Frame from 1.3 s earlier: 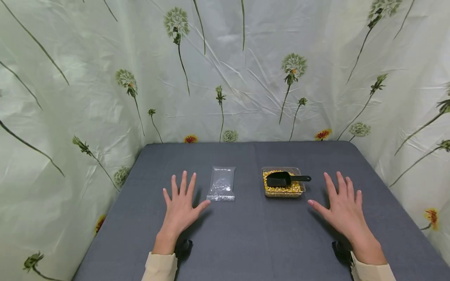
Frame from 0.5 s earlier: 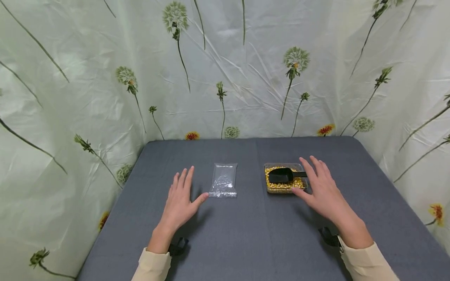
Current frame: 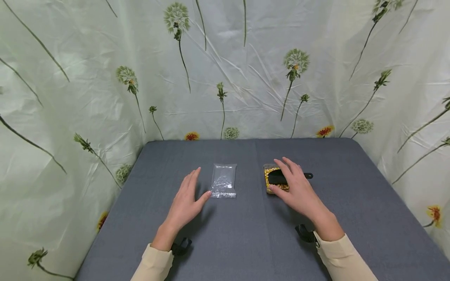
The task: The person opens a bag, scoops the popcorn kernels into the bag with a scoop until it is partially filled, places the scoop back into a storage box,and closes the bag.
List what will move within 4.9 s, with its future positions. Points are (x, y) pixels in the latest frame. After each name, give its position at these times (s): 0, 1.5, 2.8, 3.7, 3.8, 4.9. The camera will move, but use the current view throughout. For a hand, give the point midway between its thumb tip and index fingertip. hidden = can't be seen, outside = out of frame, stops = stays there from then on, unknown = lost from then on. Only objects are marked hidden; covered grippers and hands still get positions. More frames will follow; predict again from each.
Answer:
left hand: (203, 181) (209, 186) (211, 194) (214, 188) (214, 187) (213, 178)
right hand: (271, 175) (232, 193) (232, 198) (231, 194) (230, 193) (231, 189)

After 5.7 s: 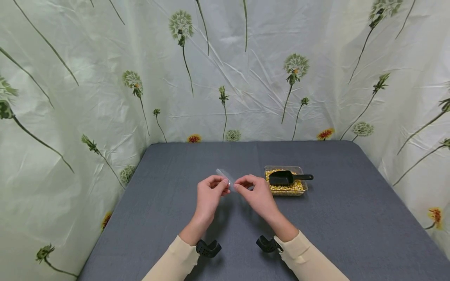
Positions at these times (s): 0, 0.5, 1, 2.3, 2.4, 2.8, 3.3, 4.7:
small clear zip bag: (228, 180) (231, 182) (233, 187) (235, 187) (235, 187) (235, 185) (235, 185) (236, 191)
left hand: (226, 181) (231, 185) (231, 187) (231, 184) (231, 184) (230, 183) (226, 186) (214, 190)
right hand: (232, 186) (230, 185) (231, 186) (233, 184) (233, 184) (234, 182) (237, 181) (244, 179)

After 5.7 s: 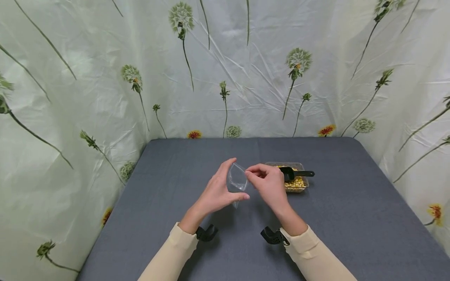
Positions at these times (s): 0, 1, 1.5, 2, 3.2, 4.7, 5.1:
right hand: (244, 172) (245, 174) (248, 174) (251, 172) (287, 173) (297, 175) (298, 175)

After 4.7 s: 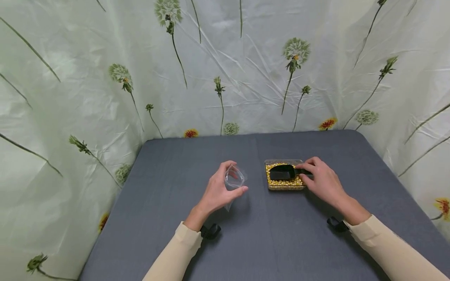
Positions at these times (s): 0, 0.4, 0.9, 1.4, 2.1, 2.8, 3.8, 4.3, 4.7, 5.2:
black plastic scoop: (287, 173) (288, 172) (298, 171) (306, 170) (309, 175) (301, 176) (292, 179) (293, 179) stops
right hand: (297, 173) (298, 173) (309, 171) (317, 170) (320, 174) (309, 176) (296, 178) (300, 176) (306, 176) (307, 175)

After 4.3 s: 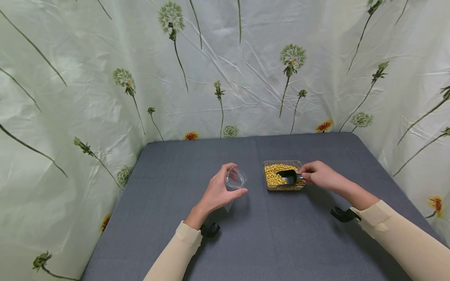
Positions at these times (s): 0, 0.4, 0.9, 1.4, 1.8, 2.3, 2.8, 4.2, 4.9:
black plastic scoop: (291, 176) (293, 176) (294, 175) (294, 173) (293, 171) (289, 169) (279, 167) (245, 175) (243, 175)
scoopful of yellow popcorn kernels: (281, 179) (283, 178) (283, 176) (283, 174) (282, 172) (278, 170) (267, 169) (233, 179) (233, 181)
right hand: (298, 176) (304, 176) (305, 175) (305, 173) (305, 171) (300, 168) (289, 166) (254, 172) (252, 172)

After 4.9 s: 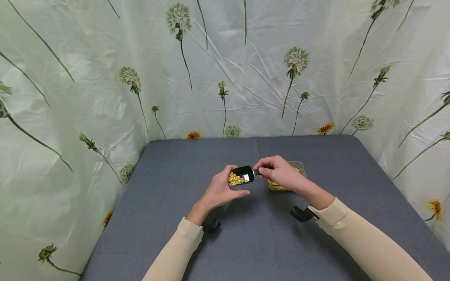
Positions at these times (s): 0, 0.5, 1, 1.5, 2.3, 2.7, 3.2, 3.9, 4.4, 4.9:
black plastic scoop: (246, 174) (246, 175) (245, 178) (243, 177) (245, 174) (245, 173) (248, 169) (263, 166) (276, 167) (288, 168)
scoopful of yellow popcorn kernels: (236, 180) (236, 181) (236, 183) (232, 192) (227, 204) (228, 202) stops
right hand: (255, 171) (254, 171) (251, 173) (250, 174) (252, 172) (253, 170) (257, 167) (272, 164) (285, 166) (297, 167)

